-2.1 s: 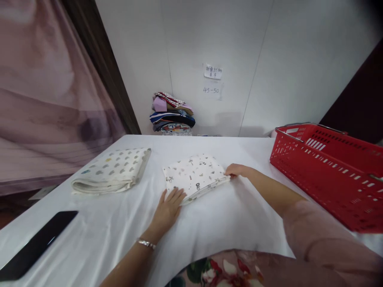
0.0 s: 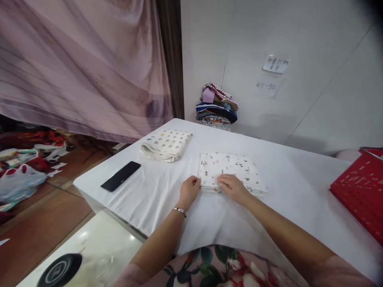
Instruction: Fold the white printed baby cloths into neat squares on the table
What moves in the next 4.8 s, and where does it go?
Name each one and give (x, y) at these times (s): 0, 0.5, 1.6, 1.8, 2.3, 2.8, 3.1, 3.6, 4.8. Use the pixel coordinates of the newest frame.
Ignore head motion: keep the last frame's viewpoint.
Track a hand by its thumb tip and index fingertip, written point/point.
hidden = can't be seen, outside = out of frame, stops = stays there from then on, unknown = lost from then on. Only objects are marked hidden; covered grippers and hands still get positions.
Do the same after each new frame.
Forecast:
right hand: (220, 183)/(215, 183) (203, 186)/(205, 184) (206, 185)/(206, 188) (207, 180)/(205, 184) (206, 169)/(203, 170) (206, 170)/(204, 171) (204, 168)/(202, 170) (206, 164)/(200, 162) (205, 153)/(201, 152)

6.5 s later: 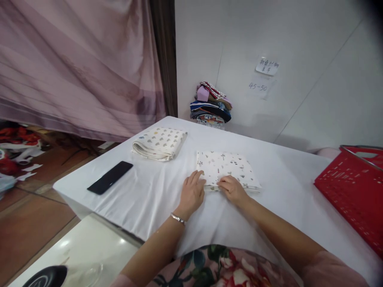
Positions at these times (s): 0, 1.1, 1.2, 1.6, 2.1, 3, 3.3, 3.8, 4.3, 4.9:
white animal-print baby cloth: (226, 170) (226, 170) (226, 170) (233, 172) stops
left hand: (201, 187)/(205, 183) (205, 189)/(209, 182) (207, 192)/(210, 182) (234, 220)/(237, 199) (207, 191)/(214, 183) (199, 164)/(204, 161) stops
right hand: (220, 185)/(216, 186) (250, 180)/(252, 173) (251, 179)/(252, 171) (260, 169)/(260, 163) (230, 204)/(226, 190) (232, 206)/(225, 197) stops

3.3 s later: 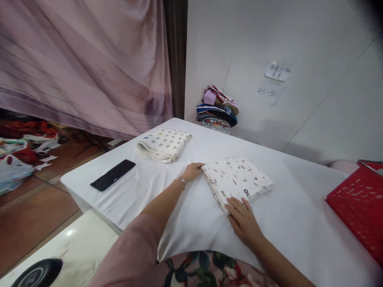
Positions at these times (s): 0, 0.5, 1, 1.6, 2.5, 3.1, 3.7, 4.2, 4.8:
left hand: (202, 170)/(206, 166) (201, 168)/(206, 165) (201, 167)/(206, 166) (202, 168)/(205, 166) (200, 169)/(201, 169) (200, 169)/(202, 170) (202, 171)/(207, 169) (203, 174)/(207, 168) (208, 183)/(216, 175)

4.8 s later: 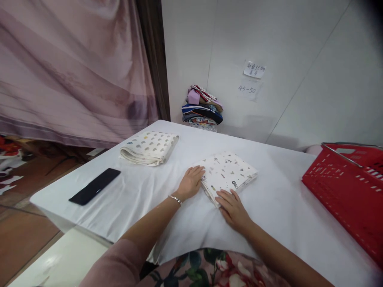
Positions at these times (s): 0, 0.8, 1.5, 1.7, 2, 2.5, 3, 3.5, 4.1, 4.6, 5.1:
left hand: (198, 181)/(205, 173) (203, 180)/(206, 182) (207, 186)/(211, 188) (208, 187)/(209, 189) (208, 189)/(210, 190) (207, 193)/(211, 192) (191, 175)/(197, 166) (190, 180)/(194, 176) (222, 215)/(229, 204) (227, 217)/(236, 207) (191, 191)/(199, 191)
right hand: (223, 207)/(216, 200) (223, 208)/(216, 200) (224, 208)/(215, 198) (224, 208)/(216, 195) (224, 208)/(216, 197) (224, 208)/(215, 200) (224, 208)/(216, 200) (229, 219)/(221, 208) (234, 217)/(227, 201) (251, 165)/(250, 164) (248, 189)/(249, 189)

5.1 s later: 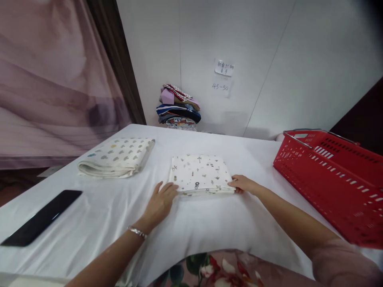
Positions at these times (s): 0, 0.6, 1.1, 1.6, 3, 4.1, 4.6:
white animal-print baby cloth: (201, 175) (199, 175) (199, 176) (199, 177) (198, 177) (204, 185) (202, 192)
left hand: (171, 198)/(180, 195) (167, 191)/(176, 186) (169, 192)/(175, 185) (168, 193)/(175, 185) (174, 199)/(176, 185) (165, 162)/(162, 147) (172, 167)/(169, 165)
right hand: (228, 184)/(230, 183) (228, 189)/(228, 179) (231, 198)/(225, 195) (231, 197)/(225, 195) (230, 194)/(219, 185) (242, 149)/(242, 132) (217, 162)/(218, 157)

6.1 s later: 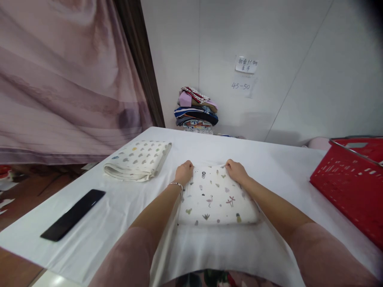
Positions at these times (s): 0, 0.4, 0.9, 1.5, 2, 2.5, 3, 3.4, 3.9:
left hand: (191, 167)/(192, 168) (199, 170)/(202, 166) (214, 184)/(209, 171) (190, 173)/(185, 172) (186, 169)/(184, 172) (187, 170)/(183, 175) (185, 185)/(182, 191) (185, 195)/(182, 199) (182, 194)/(179, 200)
right hand: (227, 166)/(226, 167) (226, 166)/(225, 168) (213, 181)/(211, 170) (211, 181)/(211, 171) unknown

